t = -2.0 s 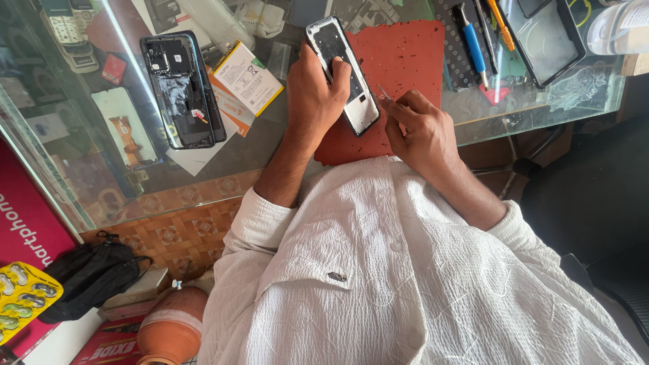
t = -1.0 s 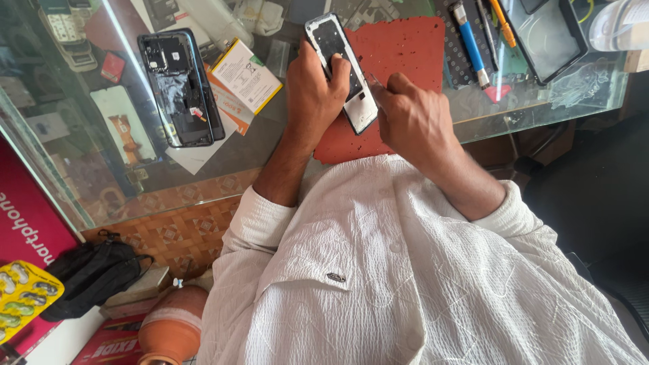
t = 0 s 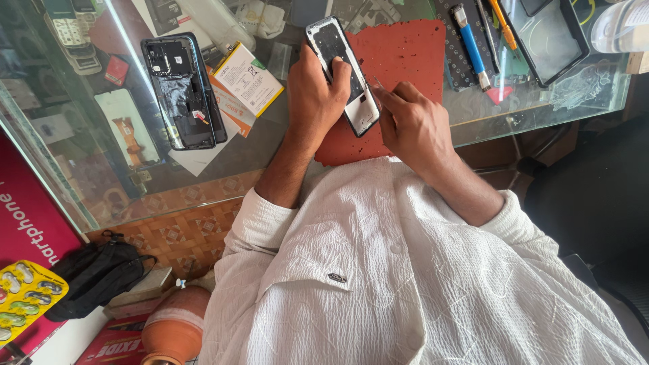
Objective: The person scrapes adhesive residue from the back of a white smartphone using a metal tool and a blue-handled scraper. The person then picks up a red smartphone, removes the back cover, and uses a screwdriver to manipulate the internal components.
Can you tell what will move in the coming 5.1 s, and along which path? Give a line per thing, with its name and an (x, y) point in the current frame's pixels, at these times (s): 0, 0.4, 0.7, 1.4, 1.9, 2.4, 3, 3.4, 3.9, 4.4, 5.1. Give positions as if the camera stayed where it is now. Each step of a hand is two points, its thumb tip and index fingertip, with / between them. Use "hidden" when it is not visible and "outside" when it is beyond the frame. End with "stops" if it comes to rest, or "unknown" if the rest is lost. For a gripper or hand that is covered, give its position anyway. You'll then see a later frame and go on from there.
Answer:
thin metal blade tool: (388, 98) (384, 92) (376, 81) (437, 98) (450, 81) (465, 62) stops
blue-handled scraper brush: (473, 47) (473, 47) (473, 47) (473, 47) (466, 37) (407, 23) (376, 20) (396, 85) (401, 111) (409, 102) (403, 119)
left hand: (339, 58)/(332, 51) (340, 56)/(330, 60) (340, 58)/(330, 54) (336, 59)/(328, 48) (330, 66)/(312, 23) (334, 61)/(322, 35) stops
right hand: (387, 109)/(373, 87) (385, 103)/(371, 81) (374, 89)/(363, 67) (437, 115)/(421, 94) (470, 47)/(474, 37) (399, 23)/(405, 7) (358, 17)/(362, 14) (387, 77)/(390, 76) (392, 99)/(395, 100) (400, 94)/(403, 100) (396, 113)/(395, 113)

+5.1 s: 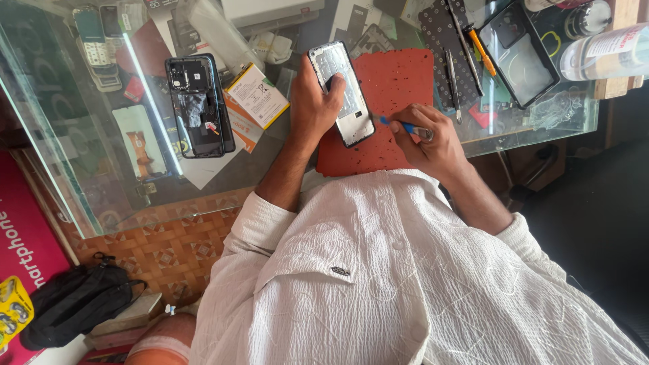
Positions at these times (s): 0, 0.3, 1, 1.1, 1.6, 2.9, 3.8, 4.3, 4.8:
white smartphone frame with black panel: (342, 94) (342, 93) (343, 90) (344, 91) (342, 90) (356, 102) (347, 102) (356, 107) (355, 108)
blue-handled scraper brush: (404, 127) (402, 128) (400, 105) (398, 111) (398, 119) (378, 135) (415, 116) (378, 143) (380, 138)
left hand: (336, 77)/(329, 58) (337, 75)/(329, 58) (340, 72)/(330, 54) (340, 72)/(330, 54) (340, 71)/(330, 49) (357, 85)/(348, 45) (345, 79)/(334, 43) (358, 88)/(347, 47) (359, 89)/(351, 47)
right hand: (396, 125)/(396, 125) (390, 126)/(395, 126) (389, 104)/(390, 106) (388, 108)/(390, 108) (387, 117)/(389, 112) (371, 142)/(376, 127) (404, 118)/(399, 121) (371, 148)/(377, 132) (379, 144)/(378, 131)

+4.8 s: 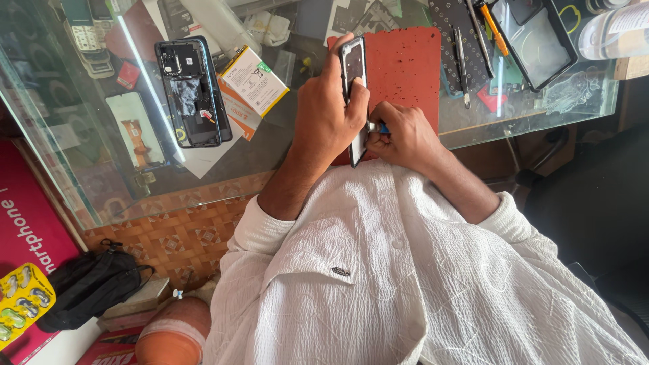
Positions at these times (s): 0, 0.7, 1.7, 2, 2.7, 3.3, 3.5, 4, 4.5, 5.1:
white smartphone frame with black panel: (354, 99) (342, 84) (335, 67) (338, 74) (341, 69) (341, 69) (339, 68) (338, 69) (323, 55) (353, 88)
blue-handled scraper brush: (381, 129) (404, 103) (394, 102) (395, 93) (375, 131) (396, 93) (375, 130) (396, 102) (406, 109) (380, 135)
left hand: (357, 79)/(349, 33) (337, 63)/(321, 25) (330, 67)/(301, 35) (335, 74)/(306, 48) (338, 69)/(313, 45) (337, 69)/(314, 44) (335, 69)/(312, 43) (336, 68)/(312, 42) (308, 64)/(283, 40) (335, 105)/(325, 118)
right hand: (380, 135)/(379, 121) (406, 111)/(396, 86) (398, 120)/(379, 91) (395, 120)/(379, 87) (385, 141)/(365, 119) (397, 118)/(386, 92) (386, 135)/(369, 109) (397, 124)/(384, 92) (405, 115)/(389, 86) (383, 152)/(364, 119)

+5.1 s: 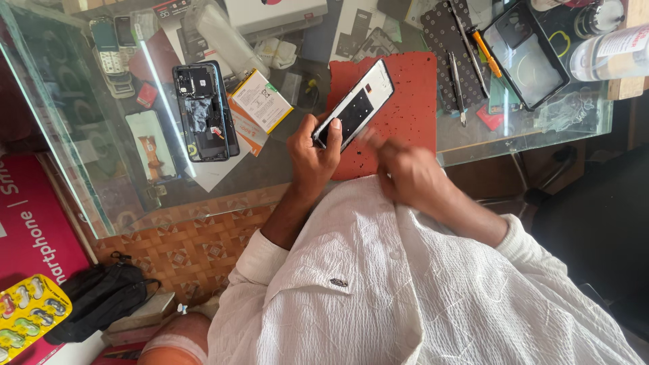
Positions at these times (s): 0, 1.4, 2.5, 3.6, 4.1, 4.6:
white smartphone frame with black panel: (354, 105) (223, 124) stops
blue-handled scraper brush: (379, 150) (463, 54) stops
red work mat: (383, 116) (383, 116) (369, 99) (379, 108) stops
small black phone: hidden hidden hidden (337, 124) (341, 113) (347, 108)
small dark phone back cover: hidden hidden hidden (340, 123) (344, 112) (351, 106)
left hand: (337, 121)/(328, 133) (342, 124)/(299, 100) (341, 105)/(326, 90) (349, 117)/(315, 75) (353, 117)/(319, 66) (364, 113)/(324, 63)
right hand: (383, 165)/(364, 134) (449, 193)/(449, 186) (406, 126)/(410, 107) (404, 103)/(402, 108) (401, 126)/(385, 108) (381, 140)/(367, 124)

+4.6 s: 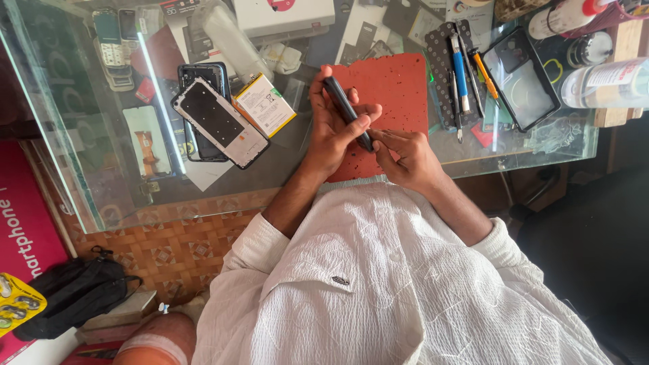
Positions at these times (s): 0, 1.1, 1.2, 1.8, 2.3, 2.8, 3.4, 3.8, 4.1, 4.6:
white smartphone frame with black panel: (221, 123) (221, 123) (221, 123) (221, 123) (221, 123) (221, 123) (221, 123) (221, 123) (221, 123) (192, 127)
small black phone: (349, 114) (354, 118) (354, 118) (359, 121) (352, 120) (342, 121) (351, 122) (354, 124) (344, 123) (337, 122)
small dark phone back cover: (352, 113) (357, 117) (357, 116) (365, 118) (356, 117) (391, 104) (419, 87) stops
red phone battery: hidden hidden hidden hidden hidden (344, 125) (351, 132) (359, 142) stops
opened black smartphone body: (204, 112) (204, 112) (204, 112) (204, 112) (204, 112) (204, 112) (204, 112) (204, 112) (204, 112) (187, 110)
white battery with yellow edges: (265, 105) (265, 105) (265, 105) (265, 105) (265, 105) (265, 105) (265, 105) (265, 105) (265, 105) (261, 122)
left hand: (365, 120)/(329, 69) (372, 130)/(340, 82) (373, 131)/(341, 83) (376, 141)/(355, 90) (361, 133)/(340, 80) (337, 120)/(337, 67) (333, 95)/(363, 80) (342, 98)/(369, 90) (327, 89)/(332, 85) (251, 114)/(253, 104)
right hand: (380, 147)/(367, 131) (379, 146)/(380, 143) (379, 146)/(380, 142) (377, 153)/(373, 119) (380, 160)/(361, 122) (424, 105)/(415, 97) (348, 172)/(358, 106) (355, 159)/(374, 115) (362, 140)/(358, 108) (363, 142)/(353, 115)

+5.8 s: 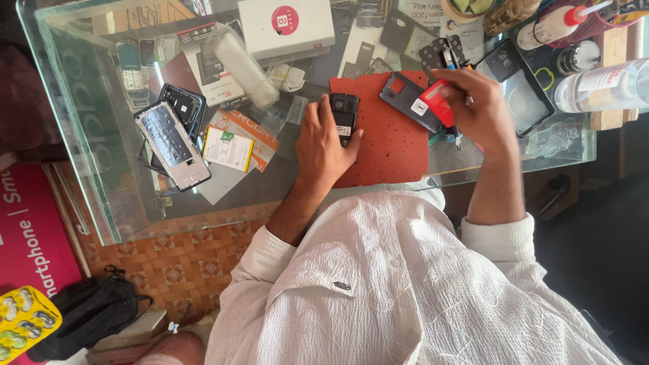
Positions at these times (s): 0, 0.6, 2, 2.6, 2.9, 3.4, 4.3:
small black phone: (343, 122) (351, 131) (361, 124) (361, 129) (370, 127) stops
small dark phone back cover: (414, 102) (423, 91) (383, 86) stops
red phone battery: (440, 102) (427, 90) (382, 86) stops
orange screwdriver: (469, 70) (469, 70) (487, 64) (497, 63) (432, 105) (382, 128) (366, 147)
left hand: (361, 132)/(324, 93) (369, 130)/(336, 114) (345, 122)/(327, 104) (359, 148)/(335, 100) (380, 149)/(349, 98) (356, 151)/(318, 104) (351, 146)/(322, 105)
right hand: (443, 91)/(437, 76) (407, 113)/(426, 71) (493, 73)/(496, 70) (489, 71)/(496, 72) (422, 110)/(450, 85) (373, 138)/(395, 119) (357, 153)/(368, 150)

